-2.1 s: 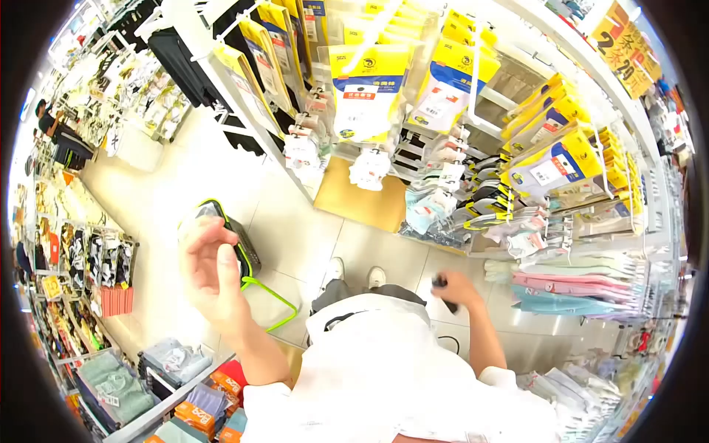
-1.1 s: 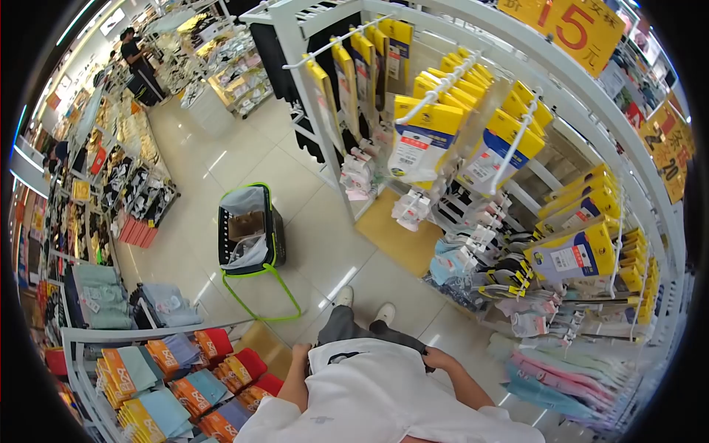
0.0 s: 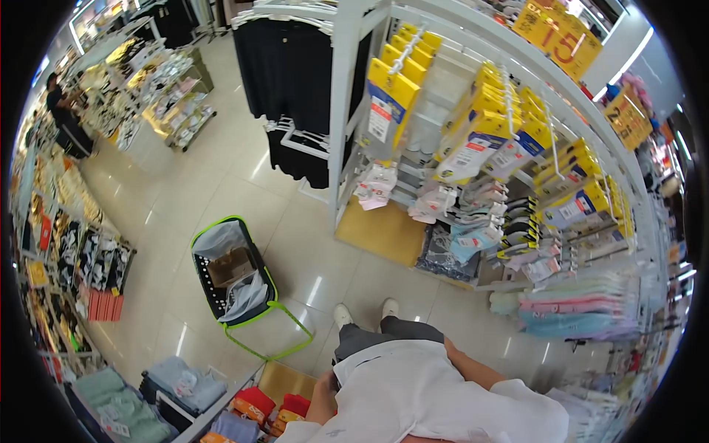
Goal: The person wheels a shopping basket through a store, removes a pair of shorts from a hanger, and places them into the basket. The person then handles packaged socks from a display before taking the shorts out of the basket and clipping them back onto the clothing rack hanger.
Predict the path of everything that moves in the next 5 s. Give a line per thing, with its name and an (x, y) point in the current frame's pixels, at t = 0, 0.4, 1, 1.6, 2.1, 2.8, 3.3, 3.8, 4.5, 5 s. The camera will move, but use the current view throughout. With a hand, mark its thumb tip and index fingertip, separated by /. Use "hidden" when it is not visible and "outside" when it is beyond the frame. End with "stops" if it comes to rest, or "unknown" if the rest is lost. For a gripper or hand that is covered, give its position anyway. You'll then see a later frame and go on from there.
black shopping basket with green handle: (233, 271) (233, 271) (233, 271) (233, 271) (233, 271) (233, 271) (233, 273) (223, 266) (214, 278) (208, 262)
left hand: (335, 367)/(339, 372) (340, 361)/(344, 365) (358, 388)/(360, 386) (329, 392)/(331, 392) (335, 398)/(333, 400) (334, 387)/(338, 391) (357, 402)/(362, 404) (330, 413)/(335, 410) (229, 377)/(234, 380) (201, 366)/(204, 369)
right hand: (434, 339)/(436, 335) (446, 361)/(447, 356) (457, 352)/(455, 352) (402, 352)/(402, 335) (322, 316)/(329, 306) (296, 313)/(298, 308) (286, 315)/(292, 317) (284, 302)/(288, 306) (273, 341)/(276, 333) (233, 376)/(239, 375)

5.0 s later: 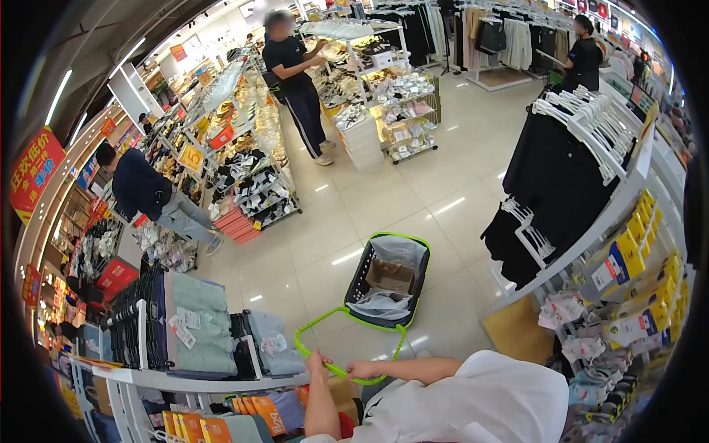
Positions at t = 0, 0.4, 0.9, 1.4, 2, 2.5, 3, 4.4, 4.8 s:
black shopping basket with green handle: (389, 280) (381, 257) (379, 227) (402, 201) (431, 176) (456, 161) (506, 167) (578, 212) (591, 234)
left hand: (316, 349)/(317, 353) (302, 304)/(303, 308) (301, 244)/(300, 247) (318, 199)/(317, 202) (362, 158)/(359, 165) (361, 168)/(357, 171) (390, 150)/(387, 152) (496, 144)/(497, 144) (540, 160)/(539, 159)
right hand: (346, 378)/(350, 380) (319, 335)/(322, 339) (306, 270)/(309, 276) (311, 211)/(316, 222) (351, 164)/(354, 176) (396, 151)/(398, 156) (444, 149)/(445, 157) (549, 163)/(547, 168) (561, 185)/(559, 189)

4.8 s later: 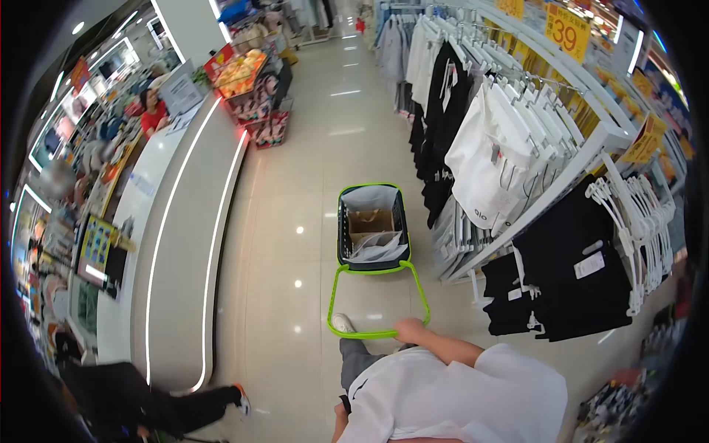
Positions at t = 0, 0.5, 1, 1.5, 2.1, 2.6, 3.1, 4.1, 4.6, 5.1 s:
black shopping basket with green handle: (372, 228) (329, 164) (338, 115) (334, 62) (319, 50) (326, 66) (331, 74) (353, 67) stops
black shorts with white drawstring: (443, 91) (443, 91) (443, 91) (443, 91) (443, 91) (443, 91) (443, 91) (443, 91) (444, 86) (424, 83)
white clip hanger: hidden (460, 52) (460, 52) (460, 52) (460, 52) (460, 52) (460, 52) (460, 52) (459, 53) (434, 50)
left hand: (345, 391)/(344, 393) (266, 295)/(268, 298) (299, 239)/(299, 244) (330, 159)/(332, 170) (303, 131)/(310, 133) (292, 140)/(294, 144) (289, 153)/(291, 158) (357, 128)/(355, 129) (389, 108)/(389, 112) (409, 35)/(413, 36)
right hand: (398, 335)/(401, 332) (418, 262)/(421, 259) (420, 207)/(421, 206) (370, 154)/(372, 156) (319, 121)/(323, 119) (376, 149)/(377, 154) (372, 161)/(372, 166) (457, 66)/(465, 66) (455, 58)/(459, 61) (437, 34)/(440, 37)

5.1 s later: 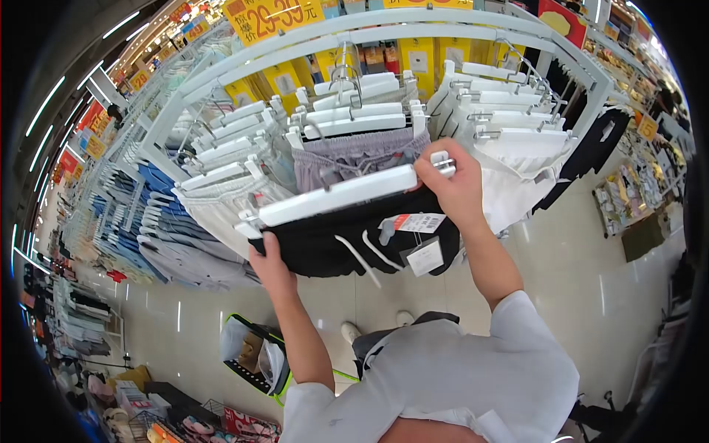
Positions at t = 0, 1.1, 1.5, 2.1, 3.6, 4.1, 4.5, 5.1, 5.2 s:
black shorts with white drawstring: (360, 241) (399, 282) (446, 281) (365, 283) (373, 270) (383, 271) (377, 280) stops
white clip hanger: (341, 195) (446, 257) (487, 238) (367, 223) (368, 237) (377, 233) (371, 243) (377, 252) (377, 252)
left hand: (268, 233)/(263, 225) (414, 366)/(415, 317) (446, 361)/(454, 335) (315, 305)/(308, 296) (299, 266)/(300, 260) (303, 263)/(310, 260) (301, 273)/(309, 266) (308, 282)/(316, 276) (310, 282)/(318, 278)
right hand: (416, 166)/(423, 163) (442, 158)/(439, 177) (436, 149)/(439, 170) (430, 160)/(431, 182) (441, 205)/(435, 210) (451, 201)/(443, 205) (441, 211)/(431, 215) (445, 219)/(439, 223) (446, 218)/(440, 222)

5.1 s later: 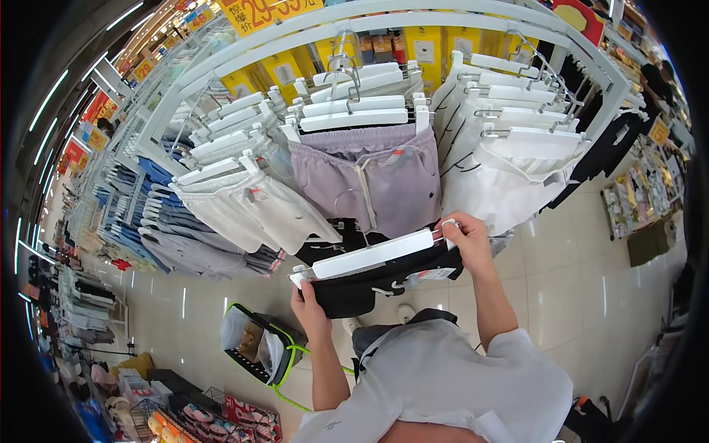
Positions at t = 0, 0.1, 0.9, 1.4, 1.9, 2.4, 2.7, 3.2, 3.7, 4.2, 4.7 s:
black shorts with white drawstring: (377, 282) (376, 283) (372, 289) (380, 294) (383, 289) (374, 291) (345, 305) (377, 309) (384, 323) (382, 325) (375, 323)
white clip hanger: (373, 254) (374, 254) (374, 259) (376, 264) (368, 261) (376, 252) (382, 242) (425, 249) (432, 263) (436, 258) (423, 255)
left hand: (301, 282)/(311, 275) (303, 282)/(312, 278) (304, 285)/(313, 286) (308, 294)/(312, 287) (308, 289)/(308, 284) (338, 294)/(324, 286) (320, 279)/(328, 280) (365, 290)/(366, 283) (378, 304)/(379, 297) (387, 312)/(382, 296) (365, 303)/(366, 295)
right hand: (446, 224)/(439, 228) (446, 223)/(440, 227) (443, 233)/(436, 230) (448, 229)/(445, 230) (442, 228)/(437, 228) (452, 219)/(444, 214) (457, 207)/(441, 202) (365, 289)/(353, 270) (359, 316)/(350, 289) (362, 316)/(355, 296) (355, 311)/(339, 285)

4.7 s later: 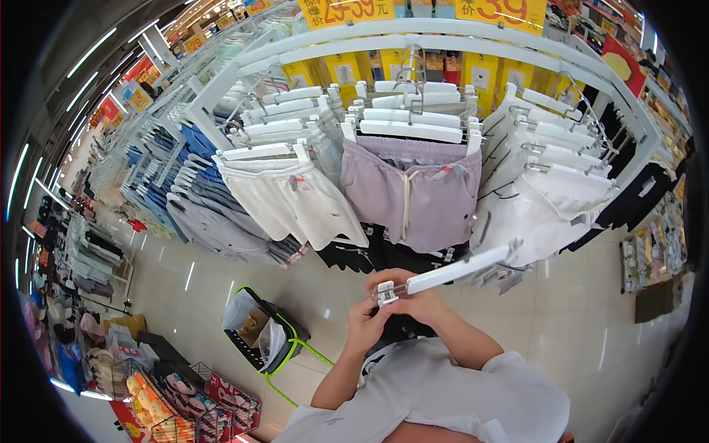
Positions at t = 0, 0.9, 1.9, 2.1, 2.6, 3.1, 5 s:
black shorts with white drawstring: (401, 326) (372, 320) (355, 327) (336, 326) (283, 308) (226, 311) (154, 280)
white clip hanger: (456, 269) (419, 272) (397, 159) (385, 153) (385, 153) hidden hidden
left hand: (394, 305)/(395, 298) (345, 289)/(354, 288) (330, 304)/(342, 308) (320, 305)/(332, 309) (263, 288)/(270, 293) (199, 304)/(206, 307) (151, 281)/(153, 277)
right hand: (387, 310)/(375, 283) (491, 243)/(480, 249) (473, 147)/(468, 153) (479, 172)/(480, 162) (303, 317)/(297, 291) (254, 317)/(254, 303) (149, 279)/(150, 279)

